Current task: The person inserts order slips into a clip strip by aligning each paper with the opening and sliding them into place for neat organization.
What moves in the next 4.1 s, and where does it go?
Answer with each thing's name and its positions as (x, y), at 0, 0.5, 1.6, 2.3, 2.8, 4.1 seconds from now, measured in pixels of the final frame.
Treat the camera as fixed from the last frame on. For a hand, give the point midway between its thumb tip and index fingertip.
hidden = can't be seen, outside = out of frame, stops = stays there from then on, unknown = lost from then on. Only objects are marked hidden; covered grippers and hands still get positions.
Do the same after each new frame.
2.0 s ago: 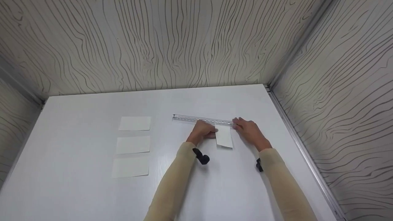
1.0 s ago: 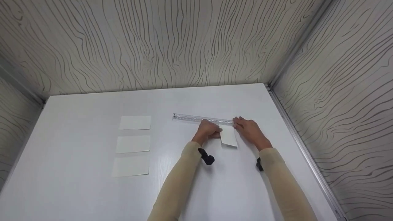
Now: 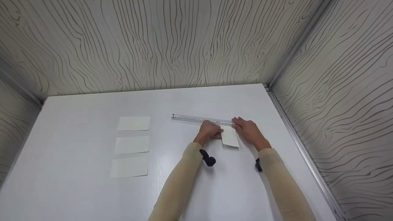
left hand: (226, 136) (224, 135) (226, 136) (221, 136) (214, 136) (160, 124)

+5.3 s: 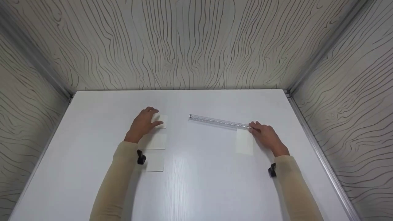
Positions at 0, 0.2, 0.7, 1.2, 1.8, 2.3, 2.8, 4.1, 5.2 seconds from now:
white paper order slip: (154, 121) (154, 121) (154, 121) (154, 121) (156, 121) (157, 121) (165, 120) (180, 119) (180, 127)
left hand: (165, 122) (167, 122) (167, 123) (167, 125) (167, 125) (166, 123) (169, 118) (178, 117) (177, 126)

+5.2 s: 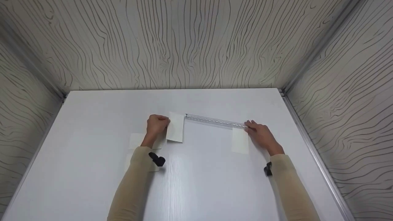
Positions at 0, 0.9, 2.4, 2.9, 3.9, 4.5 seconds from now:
white paper order slip: (176, 127) (178, 127) (181, 128) (184, 127) (188, 131) (189, 131)
left hand: (173, 125) (177, 126) (180, 126) (182, 126) (186, 127) (186, 127)

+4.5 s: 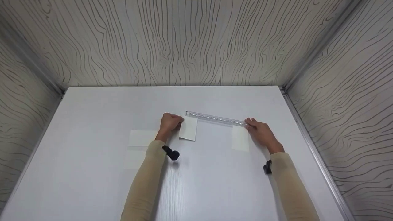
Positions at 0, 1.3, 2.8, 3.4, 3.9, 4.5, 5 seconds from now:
white paper order slip: (189, 128) (193, 129) (197, 129) (199, 130) (201, 130) (204, 131) (207, 131)
left hand: (186, 125) (191, 125) (196, 126) (197, 127) (199, 127) (202, 128) (205, 128)

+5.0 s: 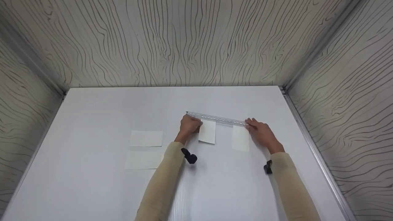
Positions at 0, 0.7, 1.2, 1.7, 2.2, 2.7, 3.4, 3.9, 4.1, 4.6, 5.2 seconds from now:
white paper order slip: (208, 131) (212, 133) (215, 133) (219, 134) (221, 134) (224, 135) stops
left hand: (205, 128) (209, 130) (213, 131) (216, 132) (218, 133) (221, 133) (224, 133) (224, 133) (222, 133) (219, 134) (206, 133)

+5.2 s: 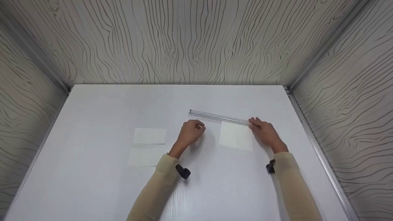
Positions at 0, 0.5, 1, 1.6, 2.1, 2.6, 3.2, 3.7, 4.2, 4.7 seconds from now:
left hand: (209, 132) (193, 134) (178, 135) (162, 136) (162, 136) (162, 139) stops

